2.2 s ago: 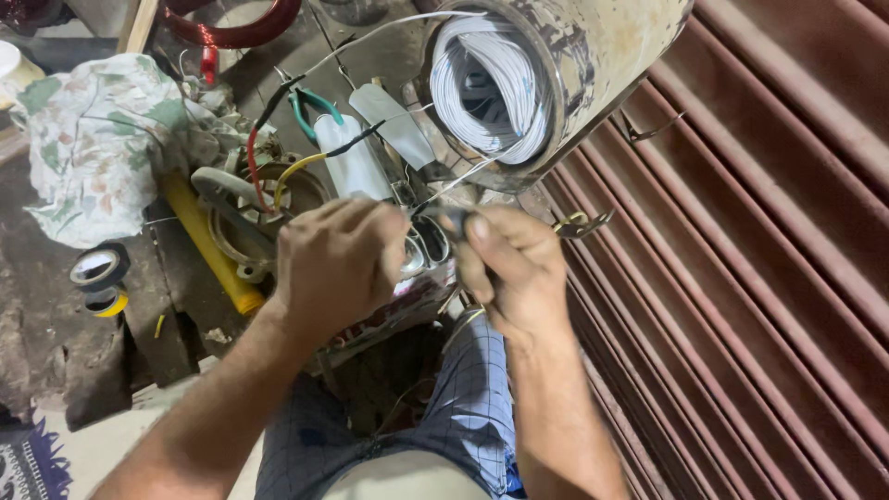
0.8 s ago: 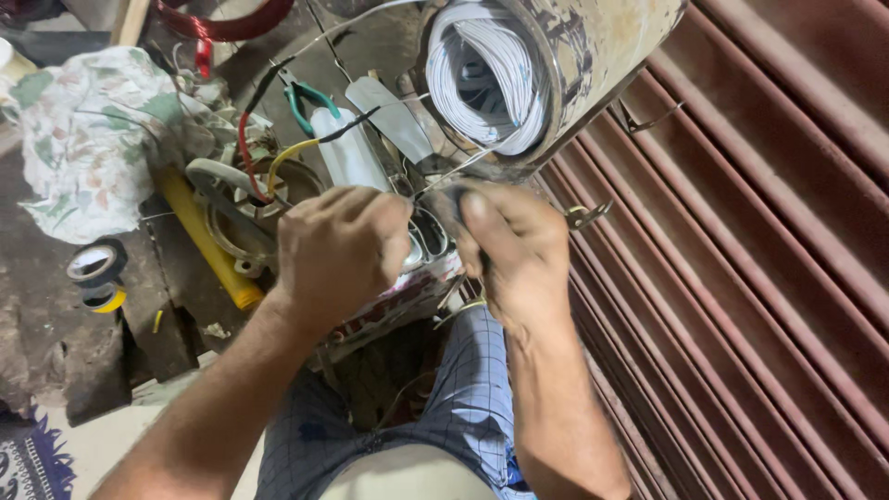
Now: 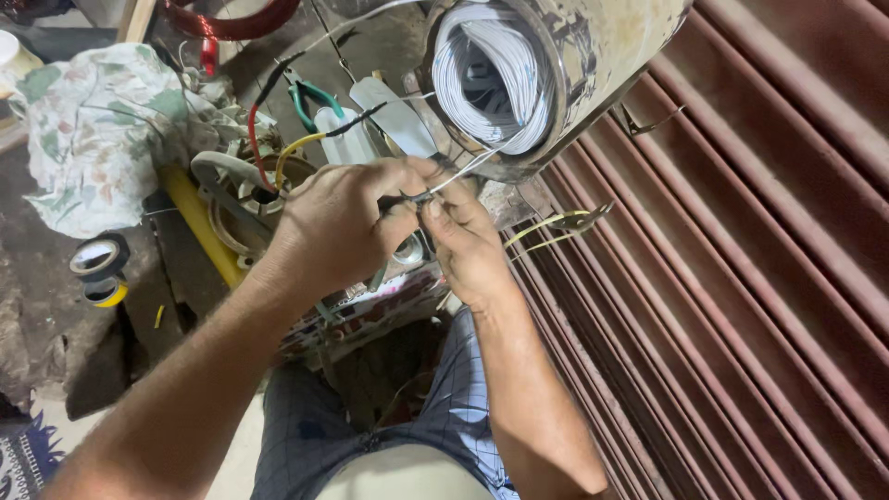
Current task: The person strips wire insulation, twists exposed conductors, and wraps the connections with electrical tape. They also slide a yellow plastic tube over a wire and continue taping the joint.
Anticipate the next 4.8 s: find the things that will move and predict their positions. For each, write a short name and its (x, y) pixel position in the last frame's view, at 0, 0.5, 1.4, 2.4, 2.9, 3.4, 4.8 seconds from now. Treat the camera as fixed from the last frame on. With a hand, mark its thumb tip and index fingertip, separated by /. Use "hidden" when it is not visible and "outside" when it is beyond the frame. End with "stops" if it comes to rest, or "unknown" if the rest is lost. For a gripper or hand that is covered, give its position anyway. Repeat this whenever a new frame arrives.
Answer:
strip of black tape: (421, 203) (453, 219) (438, 211) (429, 206) (467, 214) (424, 202) (431, 240)
spliced blue and white wire: (410, 200) (400, 200) (412, 204) (424, 198) (418, 193) (417, 197) (425, 214)
left hand: (412, 213)/(409, 186) (397, 207)/(399, 188) (414, 221)/(411, 191) (410, 202)/(419, 192) (403, 201)/(414, 181) (404, 212)/(415, 187) (415, 214)/(419, 204)
right hand: (435, 203)/(421, 166) (499, 241)/(477, 241) (460, 213)/(444, 198) (444, 218)/(455, 188) (495, 219)/(480, 217) (441, 199)/(443, 155) (432, 271)/(428, 263)

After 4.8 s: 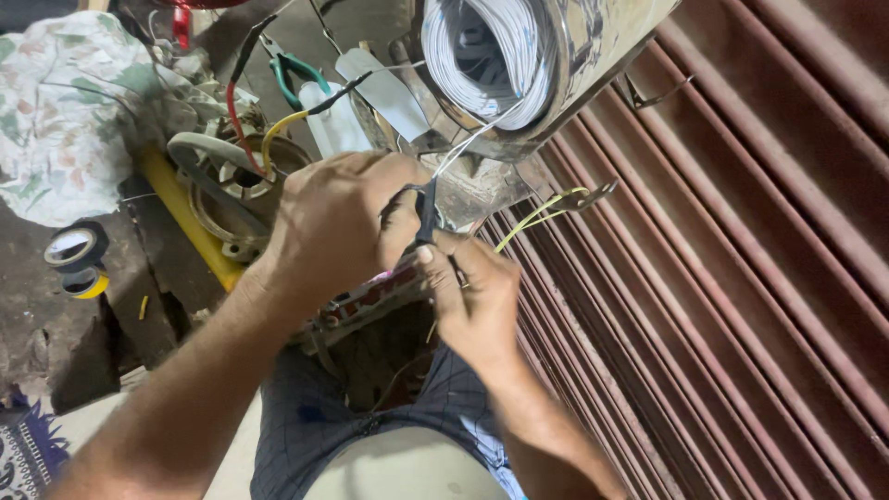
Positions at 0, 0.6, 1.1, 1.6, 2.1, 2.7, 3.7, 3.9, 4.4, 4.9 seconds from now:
strip of black tape: (426, 217) (413, 184) (429, 201) (436, 202) (441, 202) (456, 117) hidden hidden (436, 224) hidden
spliced blue and white wire: (420, 189) (403, 183) (407, 180) (417, 176) (432, 155) (444, 145) (451, 161) (447, 164) (443, 175) (442, 196)
left hand: (409, 190)/(413, 178) (407, 189)/(402, 172) (413, 190)/(410, 176) (418, 193)/(422, 182) (416, 171)/(437, 148) (431, 138)/(426, 153) (433, 175)/(444, 161) (432, 192)/(458, 177) (429, 188)/(430, 187) (431, 183)/(425, 98)
right hand: (428, 250)/(424, 241) (441, 181)/(423, 152) (456, 179)/(443, 152) (474, 186)/(454, 148) (472, 179)/(453, 151) (479, 189)/(455, 159) (476, 194)/(461, 170) (472, 193)/(461, 173) (475, 188)/(458, 176) (471, 199)/(450, 177)

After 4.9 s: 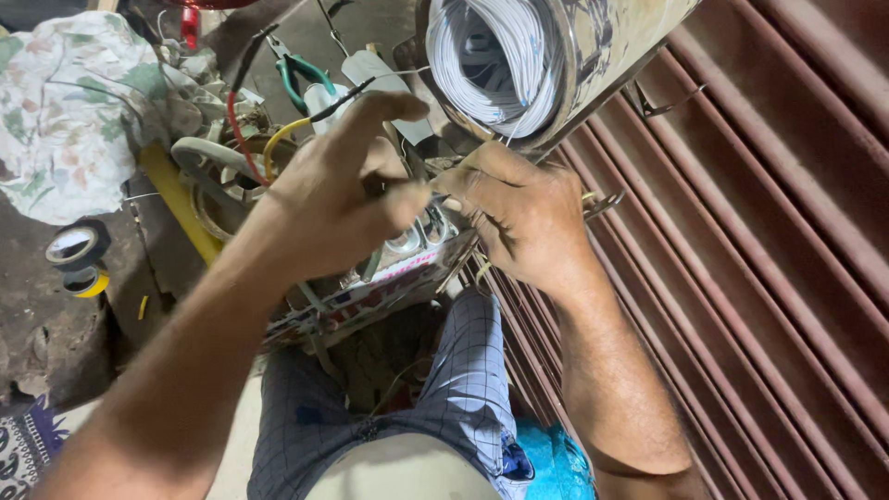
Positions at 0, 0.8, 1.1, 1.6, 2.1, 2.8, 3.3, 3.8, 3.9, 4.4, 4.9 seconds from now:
strip of black tape: hidden hidden (429, 226) (422, 233) (408, 143) (417, 205) (419, 175) (426, 207) (426, 206) (423, 227) (407, 166)
spliced blue and white wire: (436, 197) (416, 210) (424, 200) (442, 197) (419, 198) (417, 191) (422, 199) (422, 205) (419, 206) (408, 204) (418, 208)
left hand: (424, 185)/(420, 101) (303, 65)/(326, 70) (388, 209)/(415, 184) (409, 185)/(426, 189) (422, 151)/(415, 128) (435, 243)/(431, 237) (433, 131)/(413, 134) (415, 213)/(434, 140) (381, 203)/(428, 159) (441, 269)/(433, 269) (422, 158)/(410, 146)
right hand: (465, 201)/(444, 179) (474, 201)/(446, 186) (462, 204)/(448, 188) (469, 196)/(445, 178) (447, 202)/(433, 180) (454, 196)/(433, 177) (444, 202)/(441, 186) (470, 221)/(441, 186) (466, 218)/(442, 188) (458, 203)/(435, 185) (437, 220)/(426, 193)

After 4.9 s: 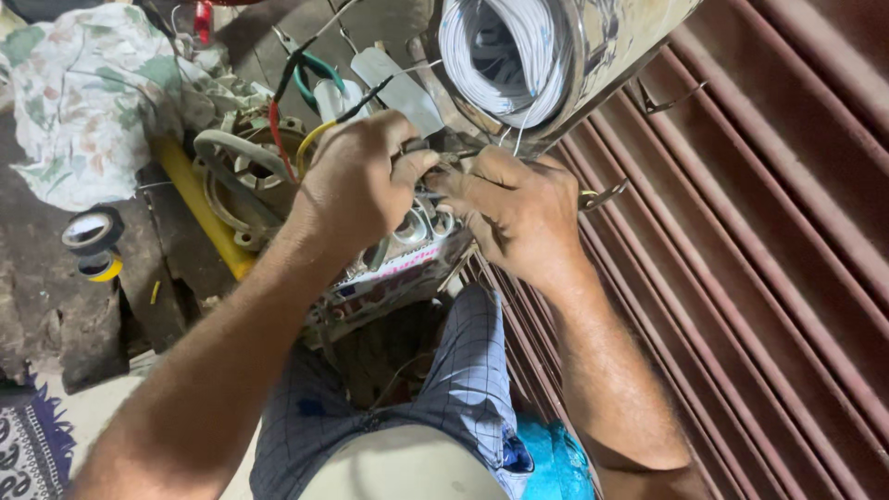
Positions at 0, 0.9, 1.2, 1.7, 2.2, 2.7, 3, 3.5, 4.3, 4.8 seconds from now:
strip of black tape: (421, 156) (427, 214) (423, 185) (417, 205) (404, 214) (405, 195) (409, 213) (393, 210) (396, 193) (384, 218)
spliced blue and white wire: (431, 196) (423, 201) (425, 200) (414, 202) (402, 200) (414, 208) (419, 213) (385, 203) (409, 207) (406, 211)
left hand: (436, 147)/(424, 136) (432, 251)/(432, 239) (417, 168)/(402, 154) (362, 209)/(423, 153) (390, 237)/(411, 236) (393, 178)/(378, 157) (379, 211)/(389, 146) (375, 226)/(392, 214) (346, 186)/(354, 148) (342, 218)/(366, 167)
right hand: (449, 208)/(440, 181) (468, 207)/(438, 181) (440, 209)/(438, 183) (445, 215)/(420, 190) (428, 203)/(418, 189) (415, 221)/(414, 188) (418, 227)/(411, 204) (415, 201)/(406, 196) (408, 227)/(410, 198) (403, 229)/(396, 207)

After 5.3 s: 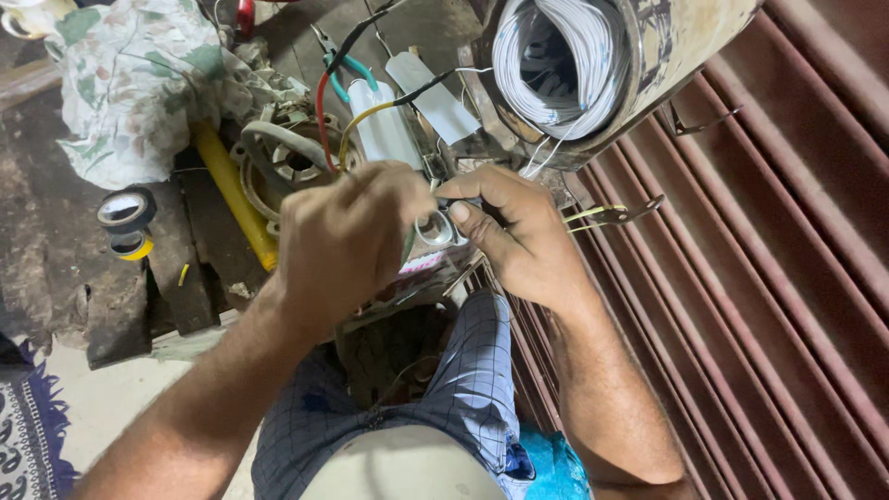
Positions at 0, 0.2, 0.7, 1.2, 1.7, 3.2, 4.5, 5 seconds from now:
black electrical tape roll: (397, 177) (397, 177) (397, 177) (397, 177) hidden hidden (409, 209) (398, 201)
spliced blue and white wire: (444, 203) (454, 209) (454, 217) (458, 211) (454, 181) (442, 191) (435, 183) (438, 184)
left hand: (403, 190)/(410, 186) (427, 177)/(414, 177) (403, 225)/(419, 199) (418, 215)/(426, 201) (404, 195)/(415, 167) (381, 219)/(379, 204) (355, 197)/(352, 169) (376, 191)/(384, 172)
right hand: (454, 213)/(446, 197) (445, 218)/(451, 193) (443, 233)/(445, 211) (456, 223)/(439, 208) (490, 212)/(498, 181) (388, 200)/(400, 198) (405, 235)/(399, 225) (394, 224)/(389, 207)

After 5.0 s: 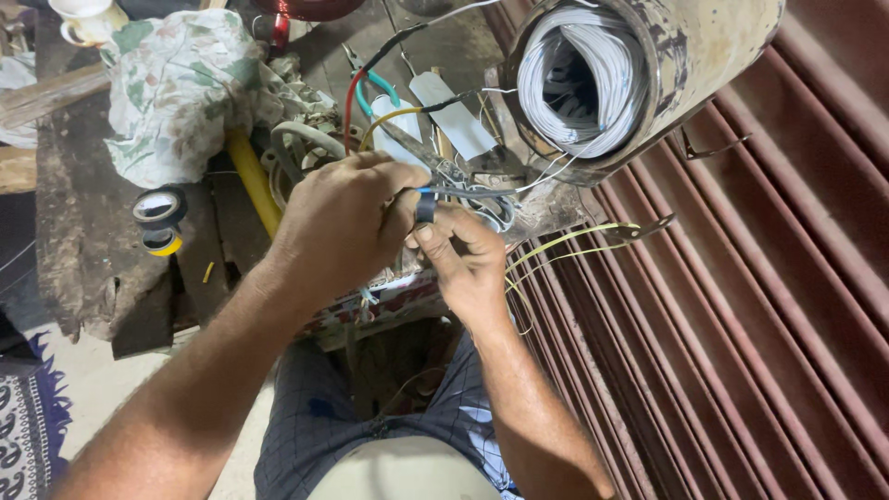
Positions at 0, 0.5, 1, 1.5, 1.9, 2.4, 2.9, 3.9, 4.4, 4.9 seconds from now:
black electrical tape roll: (424, 208) (428, 227) (439, 157) (435, 170) (437, 224) (444, 227) (446, 213) (441, 218) (463, 236) (455, 225)
spliced blue and white wire: (465, 193) (468, 192) (471, 186) (469, 192) (476, 196) (481, 198) (486, 190) (498, 189) (489, 205) (491, 196)
left hand: (407, 197)/(415, 180) (409, 209)/(417, 181) (425, 192)/(405, 198) (417, 205)/(395, 203) (400, 205)/(385, 208) (408, 222)/(432, 189) (422, 209)/(420, 201) (414, 227)/(428, 201) (419, 231)/(422, 220) (427, 222)/(439, 190)
right hand: (419, 230)/(414, 214) (427, 275)/(424, 239) (456, 212)/(470, 212) (439, 194)/(432, 157) (447, 203)/(430, 194) (453, 245)/(444, 217) (451, 189)/(430, 180) (449, 175)/(426, 177) (473, 219)/(464, 205) (465, 246)/(459, 220)

